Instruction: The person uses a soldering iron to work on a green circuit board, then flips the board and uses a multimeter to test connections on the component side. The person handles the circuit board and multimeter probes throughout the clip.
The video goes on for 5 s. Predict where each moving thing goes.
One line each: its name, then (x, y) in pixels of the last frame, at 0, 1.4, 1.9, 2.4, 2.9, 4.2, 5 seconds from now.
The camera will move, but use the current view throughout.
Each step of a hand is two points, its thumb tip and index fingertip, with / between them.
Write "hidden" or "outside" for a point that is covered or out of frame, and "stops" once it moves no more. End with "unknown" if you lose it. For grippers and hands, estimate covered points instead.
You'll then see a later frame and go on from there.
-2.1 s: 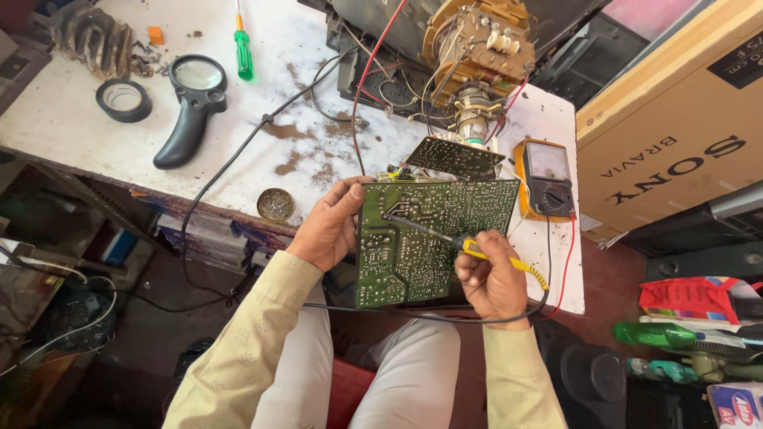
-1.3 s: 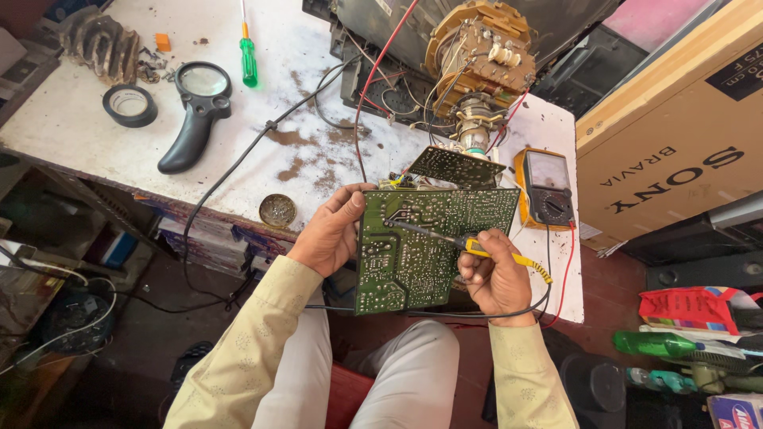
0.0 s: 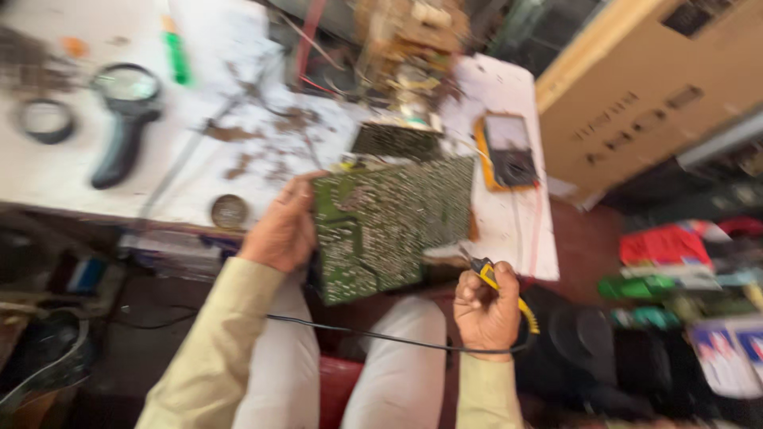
yellow soldering iron: (488, 274) (388, 290) (380, 283) (363, 278) (505, 312) (438, 218) (501, 288)
right hand: (503, 269)/(493, 277) (392, 294)/(397, 286) (390, 278)/(391, 285) (353, 278)/(366, 296) (522, 308)/(510, 308) (448, 206)/(448, 214) (516, 280)/(503, 288)

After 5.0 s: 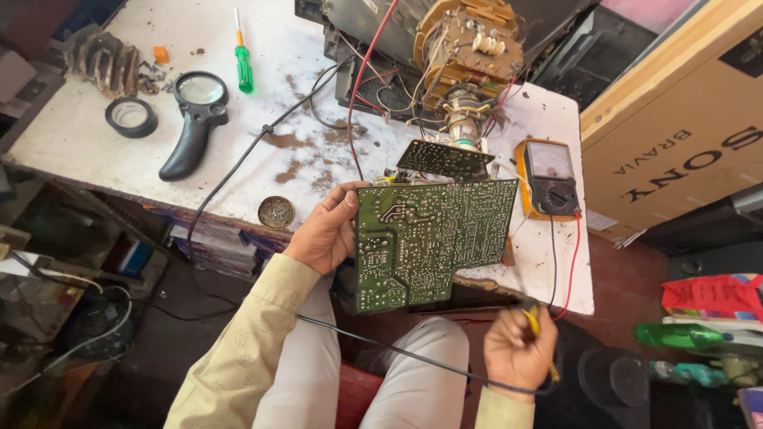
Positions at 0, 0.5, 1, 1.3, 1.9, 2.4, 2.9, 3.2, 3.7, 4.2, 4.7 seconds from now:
yellow soldering iron: (532, 319) (489, 299) (424, 303) (409, 309) (403, 293) (426, 306) (521, 336) (470, 273) (475, 240) (475, 243) (534, 327)
right hand: (548, 313)/(535, 320) (511, 299)/(502, 304) (435, 305)/(435, 299) (414, 311)/(420, 308) (406, 290)/(415, 305) (436, 309)/(437, 316) (535, 337)/(519, 339) (486, 266)/(479, 273) (486, 229)/(485, 240) (487, 231)/(485, 246) (551, 316)/(538, 325)

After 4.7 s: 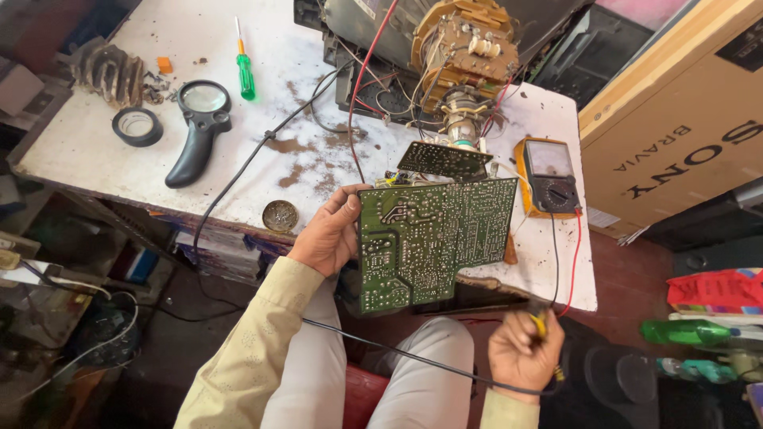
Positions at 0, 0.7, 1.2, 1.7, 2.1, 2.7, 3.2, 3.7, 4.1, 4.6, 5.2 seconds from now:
large green circuit board: (430, 240) (430, 240) (431, 241) (432, 241) (432, 241) (431, 240) (430, 238) (438, 237) (453, 233) (444, 242) (434, 241)
yellow soldering iron: (538, 324) (473, 251) (481, 237) (479, 237) (478, 237) (474, 239) (525, 304) (452, 283) (350, 241) (394, 251) (436, 312)
left hand: (353, 196)/(369, 189) (353, 199)/(367, 187) (356, 201)/(370, 189) (357, 200)/(372, 191) (357, 200)/(372, 191) (354, 199)/(369, 187) (353, 196)/(369, 188) (361, 202)/(371, 186) (377, 213)/(383, 189) (378, 210)/(384, 191) (360, 210)/(371, 192)
right hand: (554, 313)/(541, 322) (487, 240)/(483, 250) (494, 226)/(493, 237) (492, 225)/(493, 237) (489, 225)/(490, 238) (485, 228)/(488, 244) (542, 303)/(533, 309) (471, 288)/(463, 274) (336, 228)/(340, 231) (404, 250)/(400, 247) (446, 314)/(446, 305)

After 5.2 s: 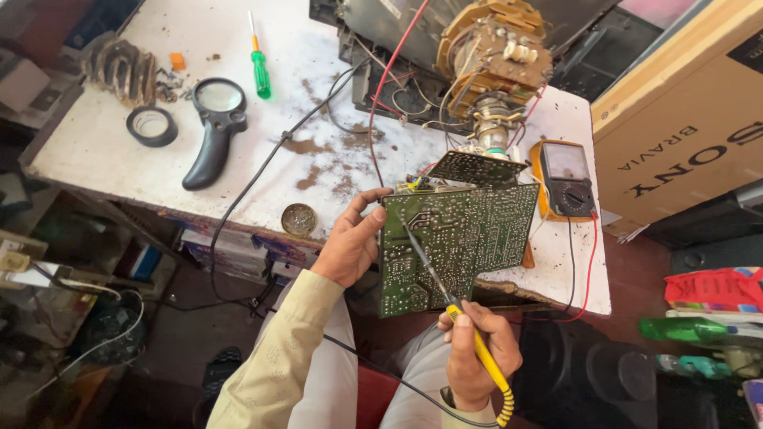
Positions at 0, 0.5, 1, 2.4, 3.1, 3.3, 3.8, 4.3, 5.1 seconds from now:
yellow soldering iron: (455, 315) (438, 311) (473, 286) (535, 321) (470, 276) (469, 276) (464, 279) (500, 304) (526, 322)
left hand: (379, 212)/(389, 193) (373, 211)/(384, 193) (373, 210)/(384, 193) (365, 207)/(380, 192) (369, 206)/(382, 191) (369, 208)/(382, 192) (367, 208)/(380, 193) (364, 211)/(375, 191) (360, 204)/(382, 191)
right hand: (465, 317)/(465, 307) (444, 313)/(449, 306) (489, 282)/(480, 288) (551, 321)/(540, 322) (485, 273)/(478, 278) (484, 273)/(475, 277) (477, 274)/(468, 278) (518, 307)/(509, 310) (543, 320)/(528, 326)

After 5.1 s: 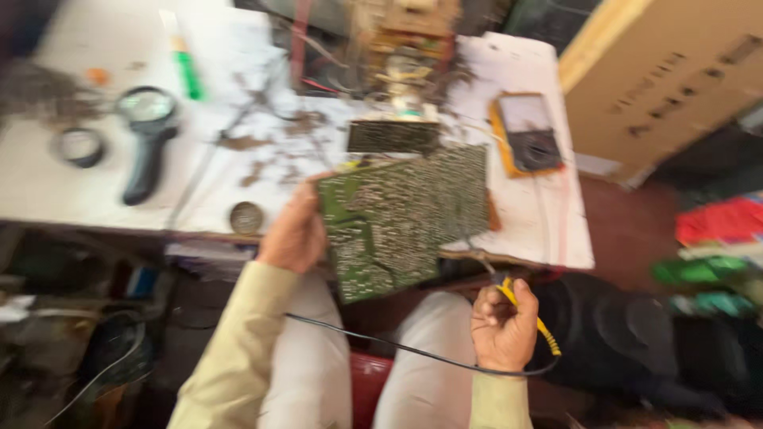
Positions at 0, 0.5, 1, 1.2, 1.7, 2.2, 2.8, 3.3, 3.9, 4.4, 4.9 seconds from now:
yellow soldering iron: (505, 287) (433, 250) (437, 252) (435, 252) (424, 261) (537, 303) (435, 252) (435, 252) (427, 260) (519, 296) (448, 265)
right hand: (522, 282)/(508, 290) (447, 242)/(438, 249) (451, 244)/(443, 250) (450, 245)/(441, 250) (438, 255)/(429, 264) (550, 296)/(537, 305) (451, 245)/(441, 250) (449, 245)/(438, 250) (442, 255)/(433, 260) (534, 290)/(522, 302) (466, 262)/(456, 269)

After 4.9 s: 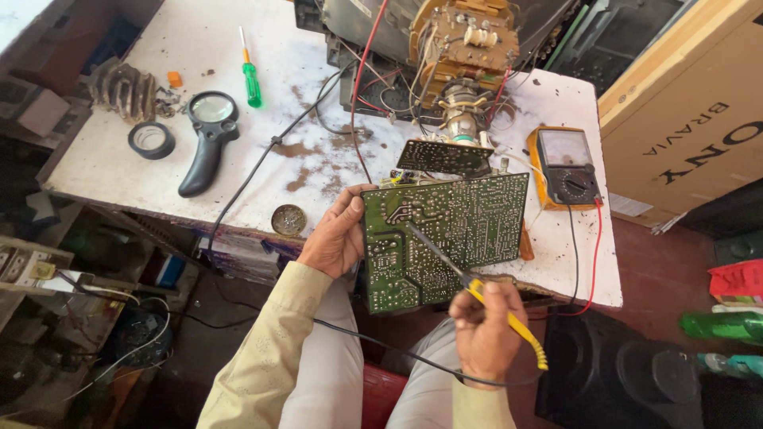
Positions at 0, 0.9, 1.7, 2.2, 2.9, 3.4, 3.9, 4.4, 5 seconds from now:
yellow soldering iron: (476, 288) (441, 291) (453, 289) (461, 272) (460, 273) (457, 277) (570, 335) (554, 329) (455, 262)
right hand: (494, 287)/(484, 293) (451, 291)/(450, 283) (467, 289)/(461, 287) (478, 265)/(468, 270) (478, 267)/(466, 271) (473, 271)/(463, 279) (588, 335)/(572, 341) (574, 326)/(557, 331) (472, 258)/(459, 264)

